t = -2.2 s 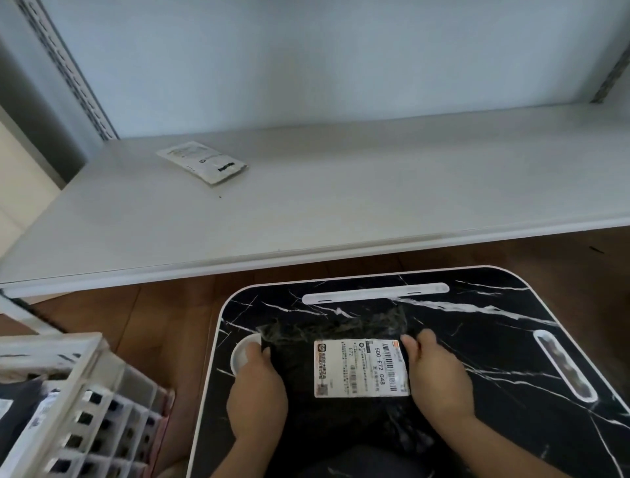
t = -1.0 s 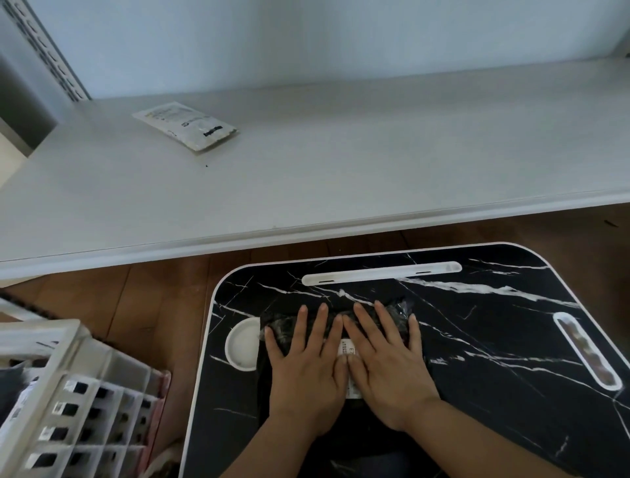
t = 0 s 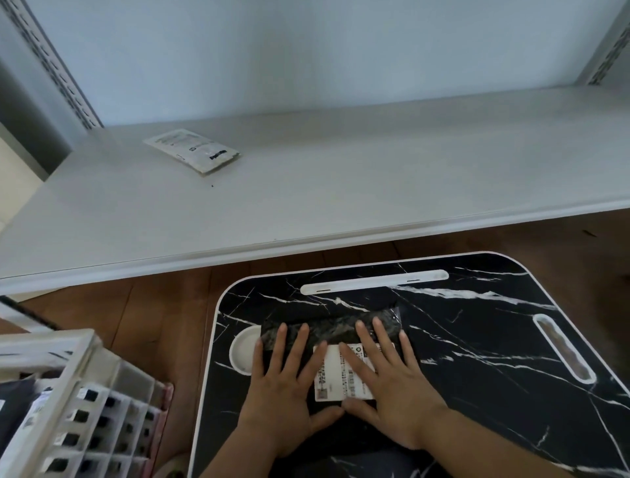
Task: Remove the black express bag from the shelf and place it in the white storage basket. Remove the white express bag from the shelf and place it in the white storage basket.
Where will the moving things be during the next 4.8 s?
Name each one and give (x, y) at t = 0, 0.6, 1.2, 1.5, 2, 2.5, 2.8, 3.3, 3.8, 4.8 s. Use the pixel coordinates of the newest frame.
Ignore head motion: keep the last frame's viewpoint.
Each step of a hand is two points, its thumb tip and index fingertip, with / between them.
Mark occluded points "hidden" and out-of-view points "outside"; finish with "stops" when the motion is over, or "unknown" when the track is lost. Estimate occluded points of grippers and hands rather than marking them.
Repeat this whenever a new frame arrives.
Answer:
black express bag with white label: (335, 371) (339, 367) (329, 343) (283, 345) (296, 336) (222, 345) outside outside outside hidden
left hand: (340, 404)/(315, 356) (346, 424)/(330, 335) (315, 364)/(289, 351) (295, 386)/(269, 363) (285, 384)/(284, 360) (191, 365)/(186, 374) outside outside outside (129, 291)/(126, 265)
right hand: (343, 395)/(350, 354) (343, 422)/(337, 335) (379, 380)/(408, 371) (347, 379)/(370, 389) (309, 359)/(313, 359) (271, 364)/(264, 356) outside outside outside (207, 262)/(231, 250)

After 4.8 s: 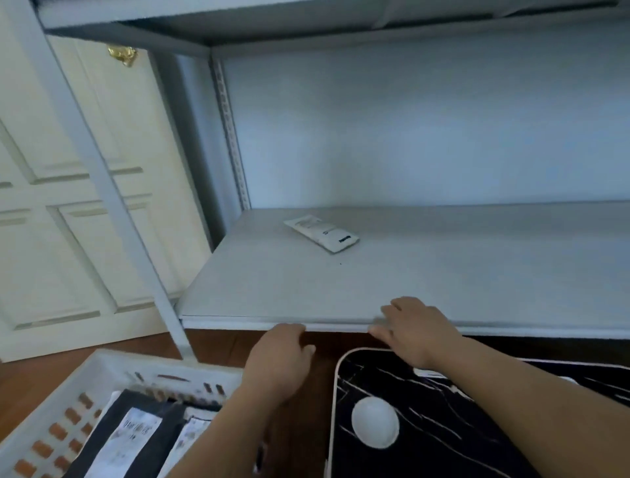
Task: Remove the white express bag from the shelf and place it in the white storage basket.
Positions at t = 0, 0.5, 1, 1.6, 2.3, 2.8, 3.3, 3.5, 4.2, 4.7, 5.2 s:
small white express bag: (322, 234) (322, 234) (324, 231) (381, 292) (474, 467) (467, 469) (463, 468) (468, 473) (466, 474) (467, 473) (473, 473)
left hand: (313, 338)/(304, 317) (366, 270)/(356, 262) (354, 256)/(337, 253) (435, 341)/(430, 338) (467, 449)/(442, 404) (468, 469)/(450, 441) (475, 459)/(454, 425) (482, 461)/(464, 418) outside/(465, 425) outside/(464, 429) outside/(444, 416)
right hand: (370, 326)/(379, 318) (408, 285)/(418, 285) (403, 274)/(417, 286) (437, 281)/(453, 311) (529, 431)/(519, 398) (489, 458)/(487, 455) (482, 453)/(468, 412) (485, 458)/(471, 415) outside/(464, 426) outside/(474, 431) outside/(486, 427)

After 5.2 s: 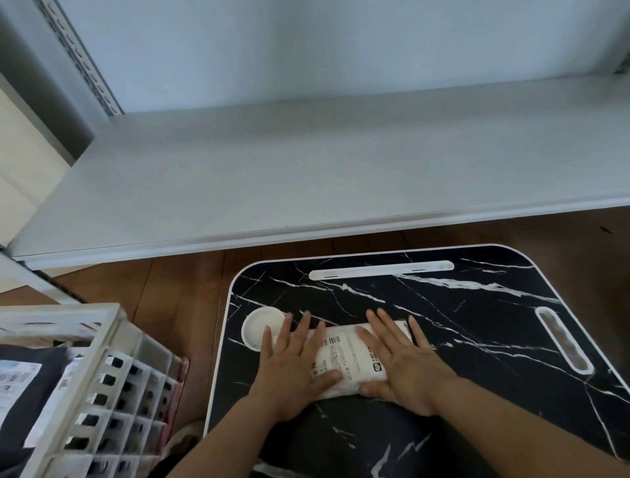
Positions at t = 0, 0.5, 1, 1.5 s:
small white express bag: (343, 359) (333, 377) (42, 333) outside
left hand: (342, 375)/(323, 316) (306, 377)/(286, 343) (17, 342)/(29, 323) (6, 416)/outside
right hand: (361, 389)/(358, 319) (341, 409)/(366, 326) (99, 356)/(96, 355) outside

